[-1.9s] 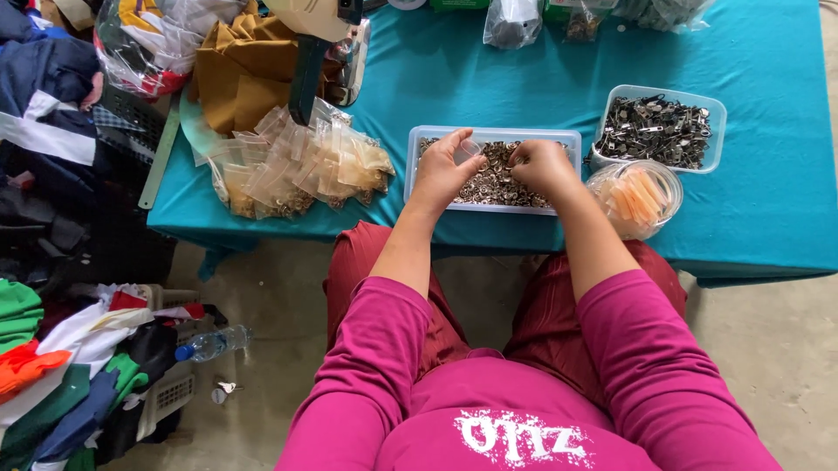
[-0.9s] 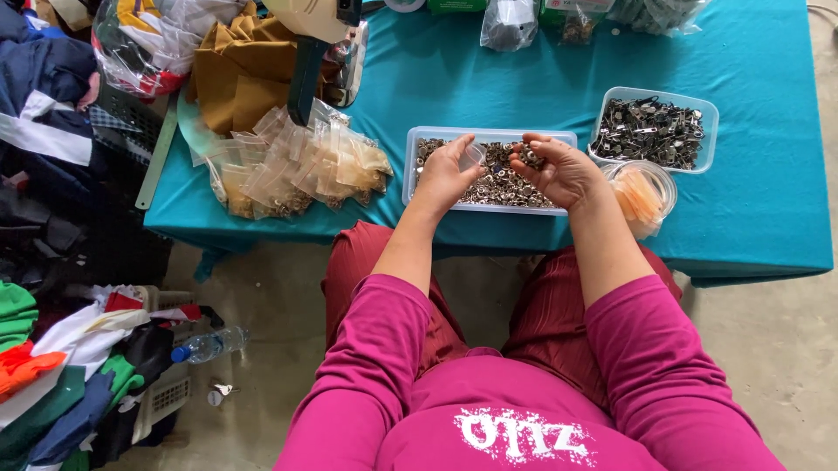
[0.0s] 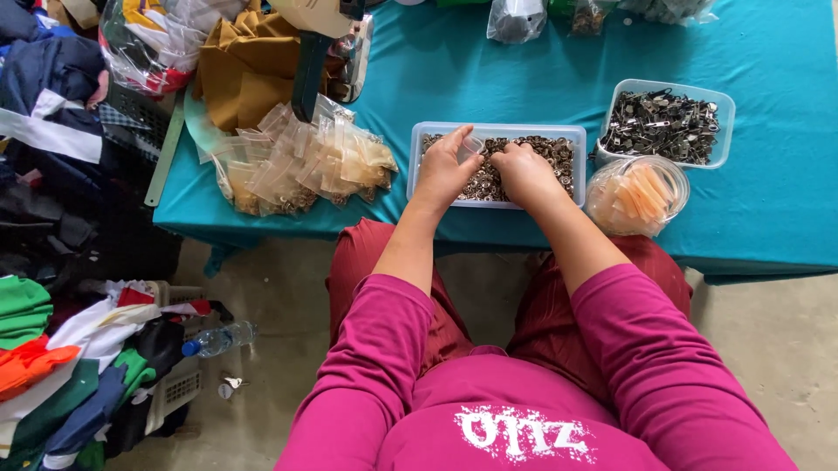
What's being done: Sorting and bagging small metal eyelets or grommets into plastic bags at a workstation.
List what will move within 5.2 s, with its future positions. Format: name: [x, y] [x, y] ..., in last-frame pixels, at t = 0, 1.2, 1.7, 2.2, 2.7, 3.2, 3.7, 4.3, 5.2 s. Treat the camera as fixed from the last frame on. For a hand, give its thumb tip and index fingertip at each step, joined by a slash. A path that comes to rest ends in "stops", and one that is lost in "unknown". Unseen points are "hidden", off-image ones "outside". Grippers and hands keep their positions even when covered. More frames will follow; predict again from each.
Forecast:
small clear zip bag: [470, 148] [477, 149] [487, 154] [494, 160] stops
left hand: [481, 157]/[474, 126] [486, 162]/[479, 127] [493, 167]/[490, 132] [498, 176]/[500, 141] stops
right hand: [508, 169]/[502, 170] [523, 146]/[517, 134] [527, 148]/[524, 132] [523, 152]/[521, 138] [520, 155]/[514, 139] [521, 151]/[516, 138] [520, 158]/[515, 141] stops

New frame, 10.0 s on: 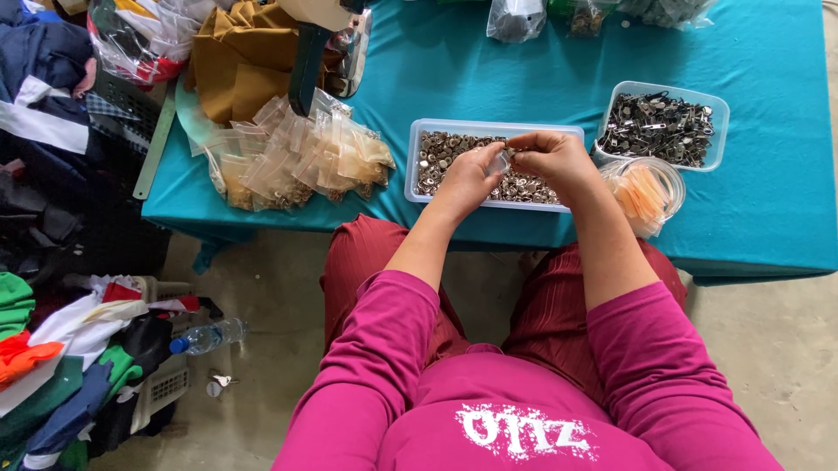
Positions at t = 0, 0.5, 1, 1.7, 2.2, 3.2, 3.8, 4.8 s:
right hand: [517, 160]/[511, 141] [518, 161]/[512, 142] [518, 160]/[513, 141] [517, 163]/[511, 143] [528, 167]/[518, 137] [517, 164]/[512, 141] [529, 156]/[510, 140] [533, 163]/[523, 152]

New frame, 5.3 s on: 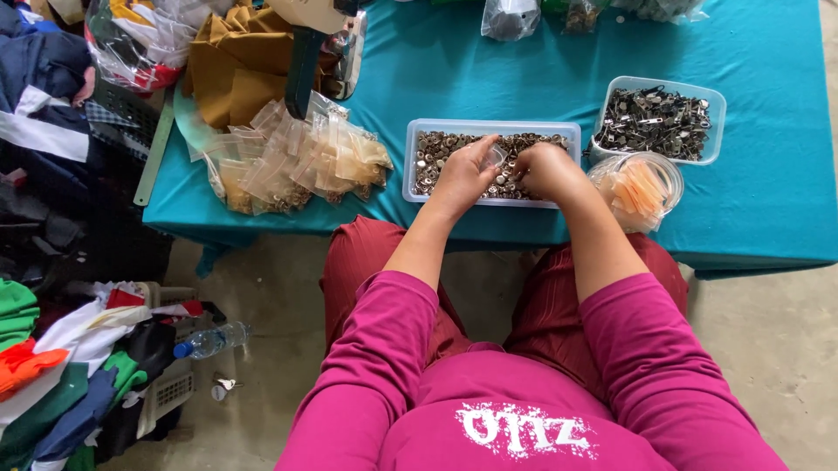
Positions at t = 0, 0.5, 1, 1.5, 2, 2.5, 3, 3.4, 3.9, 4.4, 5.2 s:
handful of metal eyelets: hidden [536, 146] [522, 146] [517, 146] [515, 150] [513, 153] [512, 154] [511, 154] [512, 155] hidden hidden
right hand: [523, 178]/[514, 172] [537, 149]/[533, 132] [527, 145]/[525, 126] [519, 153]/[518, 131] [519, 154]/[514, 136] [517, 155]/[512, 138] [515, 156]/[510, 141] [517, 159]/[509, 140] [519, 158]/[508, 138] [518, 157]/[498, 137] [528, 165]/[507, 117]

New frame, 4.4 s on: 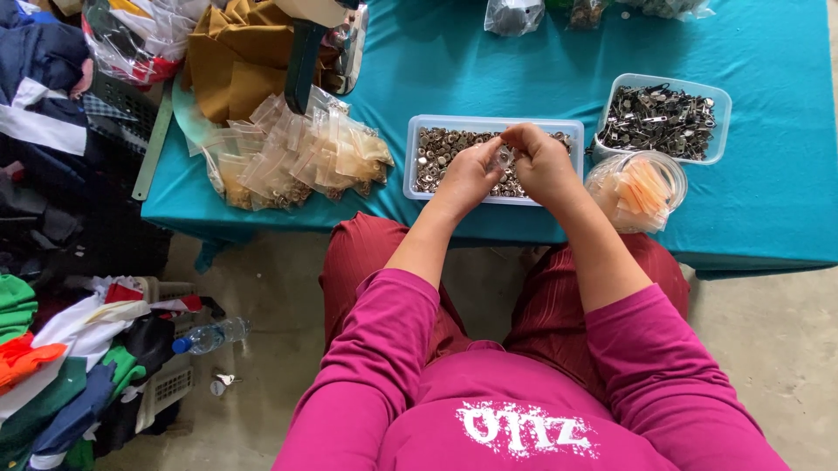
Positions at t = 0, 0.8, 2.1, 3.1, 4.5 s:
small clear zip bag: [503, 158] [500, 156] [511, 156] [384, 105] [354, 101]
left hand: [500, 173]/[506, 140] [501, 168]/[505, 133] [526, 182]/[530, 160] [371, 96]/[387, 102] [346, 87]/[331, 69]
right hand: [521, 153]/[502, 133] [532, 161]/[512, 113] [521, 141]/[526, 147] [720, 299]/[703, 297] [705, 309]/[700, 310]

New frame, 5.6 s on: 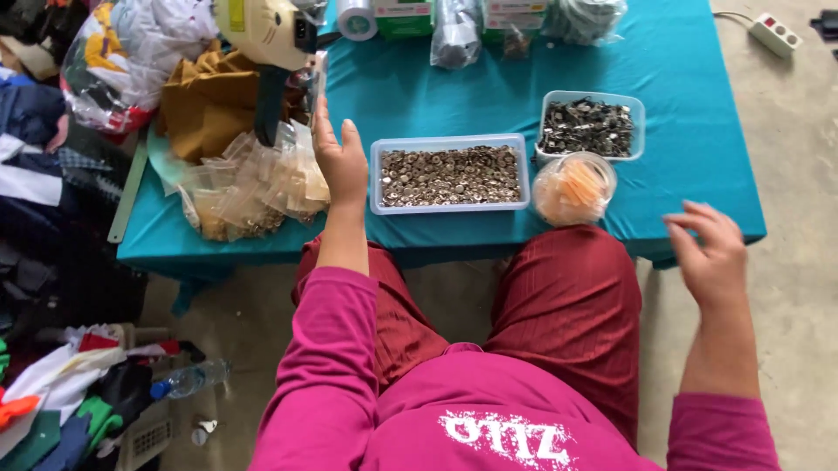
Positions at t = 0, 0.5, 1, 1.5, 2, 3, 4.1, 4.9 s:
small clear zip bag: hidden hidden [604, 167] [455, 166] [463, 177] [462, 185] [416, 144] [412, 143]
left hand: [346, 125]/[323, 98] [402, 171]/[391, 142] [434, 169]/[432, 140] [481, 188]/[448, 136] [482, 192]/[466, 154] [481, 200]/[476, 163] [432, 153]/[418, 126] [428, 150]/[411, 126]
right hand: [671, 226]/[671, 219] [606, 190]/[606, 178] [636, 164]/[638, 168] [469, 175]/[469, 176] [493, 166]/[490, 155] [469, 191]/[465, 188] [470, 182]/[456, 170] [461, 189]/[478, 207]

